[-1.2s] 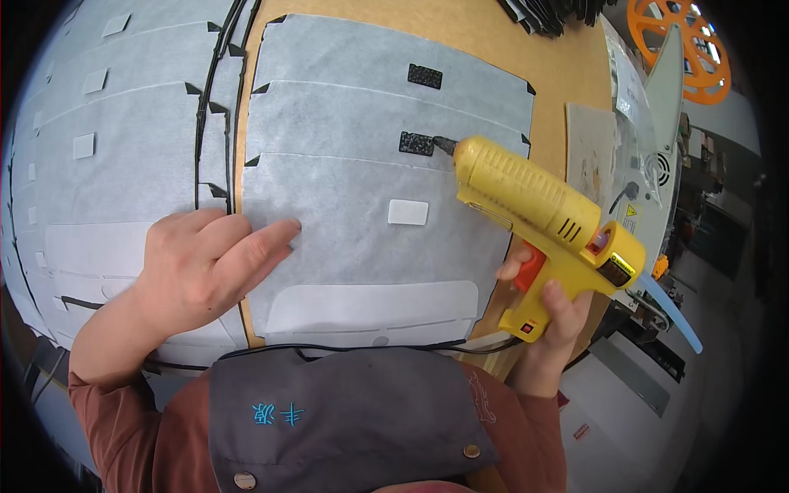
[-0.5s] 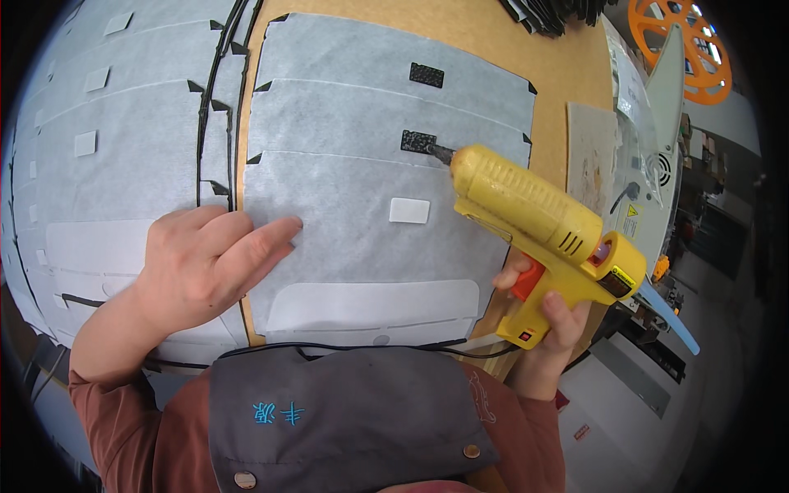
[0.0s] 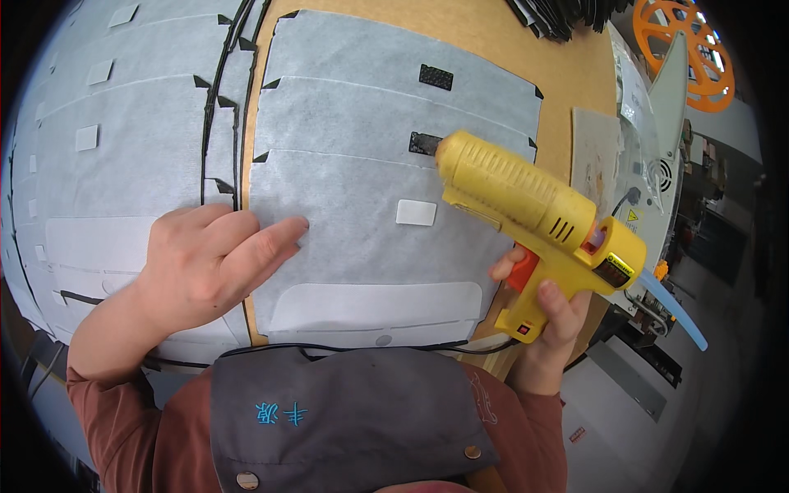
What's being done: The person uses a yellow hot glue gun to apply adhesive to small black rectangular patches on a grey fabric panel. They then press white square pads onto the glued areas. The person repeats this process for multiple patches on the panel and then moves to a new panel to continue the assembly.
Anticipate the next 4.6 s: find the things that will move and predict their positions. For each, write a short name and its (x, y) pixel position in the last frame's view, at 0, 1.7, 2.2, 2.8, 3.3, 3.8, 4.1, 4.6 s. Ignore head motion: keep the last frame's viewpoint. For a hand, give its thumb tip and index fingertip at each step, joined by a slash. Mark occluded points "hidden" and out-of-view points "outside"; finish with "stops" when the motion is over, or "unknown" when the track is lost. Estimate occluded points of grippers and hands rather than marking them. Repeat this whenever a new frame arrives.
yellow hot glue gun: (546, 228) (557, 230) (554, 242) (556, 230) (551, 228) (565, 223) (610, 235) (583, 219)
right hand: (540, 286)/(537, 223) (550, 287)/(543, 230) (547, 296)/(542, 237) (551, 286)/(542, 228) (552, 285)/(539, 224) (574, 271)/(541, 228) (616, 254)/(601, 234) (589, 242)/(571, 229)

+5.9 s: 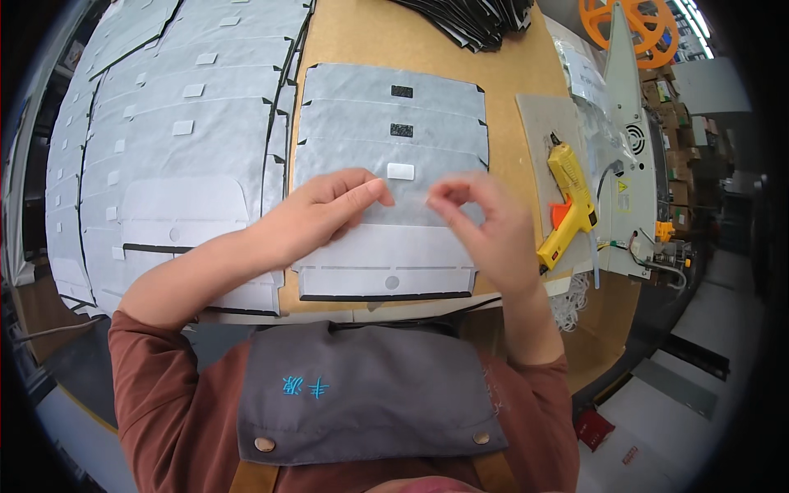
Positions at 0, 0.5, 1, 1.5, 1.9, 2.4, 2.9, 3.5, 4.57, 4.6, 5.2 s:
yellow hot glue gun: (574, 201) (574, 201) (574, 201) (574, 201) (574, 201) (574, 201) (574, 201) (574, 201) (626, 180) (637, 180) (704, 155)
white rectangular pad: (383, 179) (390, 122) (397, 127) (403, 127) stops
left hand: (378, 177)/(386, 203) (369, 136)/(374, 123) (370, 150)/(390, 134) (371, 149)/(395, 132) (370, 149)/(395, 126) (368, 155)/(388, 136) (367, 150)/(391, 133) (367, 144)/(384, 119) (450, 323)/(441, 313) (444, 326)/(432, 317) (245, 339)/(246, 329)
right hand: (433, 202)/(438, 189) (400, 121)/(403, 107) (408, 126)/(413, 111) (418, 165)/(424, 132) (413, 162)/(414, 129) (408, 168)/(408, 135) (401, 161)/(404, 132) (488, 169)/(501, 150) (607, 206)/(605, 192) (620, 203)/(616, 188) (694, 186)/(685, 132)

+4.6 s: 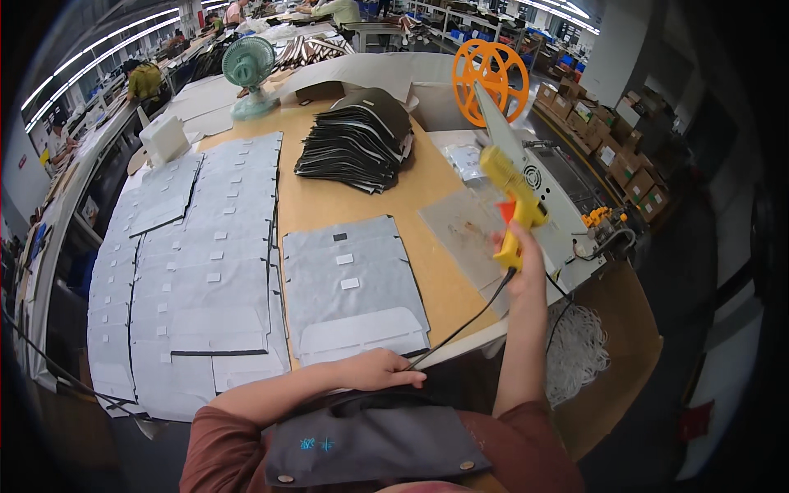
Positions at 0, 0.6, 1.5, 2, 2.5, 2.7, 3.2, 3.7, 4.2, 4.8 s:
yellow hot glue gun: (518, 201) (525, 138) (395, 229) (396, 232) (398, 231) (400, 230) (399, 229) (399, 227) (405, 226) (411, 230)
left hand: (417, 378)/(413, 381) (258, 367)/(259, 368) (301, 314)/(307, 292) stops
right hand: (510, 226)/(509, 219) (525, 165)/(509, 140) (397, 248)/(393, 233) (399, 250)/(394, 233) (402, 249)/(396, 235) (403, 248)/(398, 234) (403, 245)/(399, 234) (403, 242)/(398, 234) (409, 241)/(405, 235) (414, 246)/(411, 235)

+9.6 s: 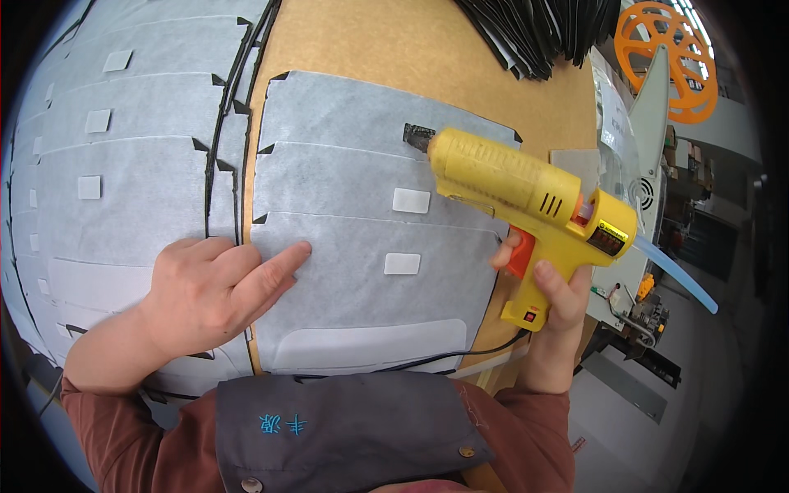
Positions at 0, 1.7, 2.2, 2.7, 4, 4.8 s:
yellow hot glue gun: (539, 211) (552, 207) (556, 209) (552, 208) (550, 208) (539, 208)

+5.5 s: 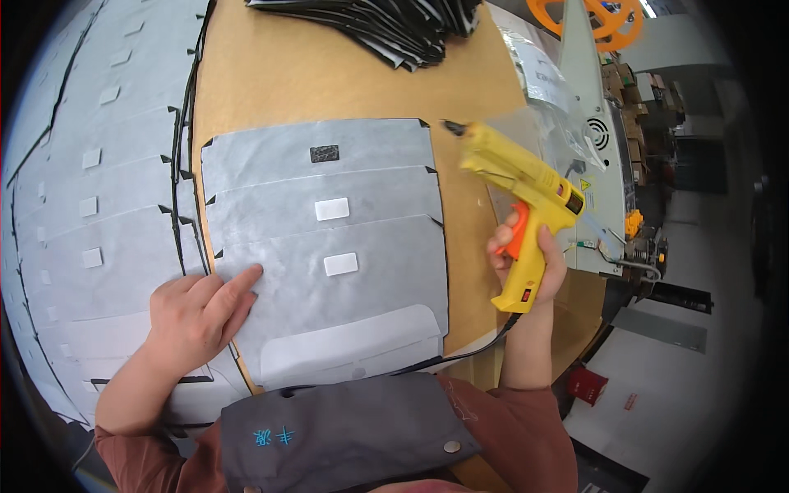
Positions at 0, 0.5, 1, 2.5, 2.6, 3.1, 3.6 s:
yellow hot glue gun: (533, 197) (535, 218) (534, 232) stops
white rectangular pad: hidden hidden (278, 372) (324, 362) (324, 363) (345, 302) (305, 149)
small stack of white pads: hidden hidden (268, 407) hidden hidden (259, 375) hidden
left hand: (242, 296)/(254, 268) (234, 294)/(242, 252) (289, 399)/(317, 345) (332, 378)/(324, 377) (330, 380)/(324, 382) (281, 365)/(274, 375) (269, 219)/(260, 234)
right hand: (546, 226)/(508, 211) (551, 234)/(528, 229) (533, 270)/(536, 267) (344, 387)/(335, 365) (344, 387)/(333, 366) (366, 305)/(364, 302) (313, 152)/(331, 150)

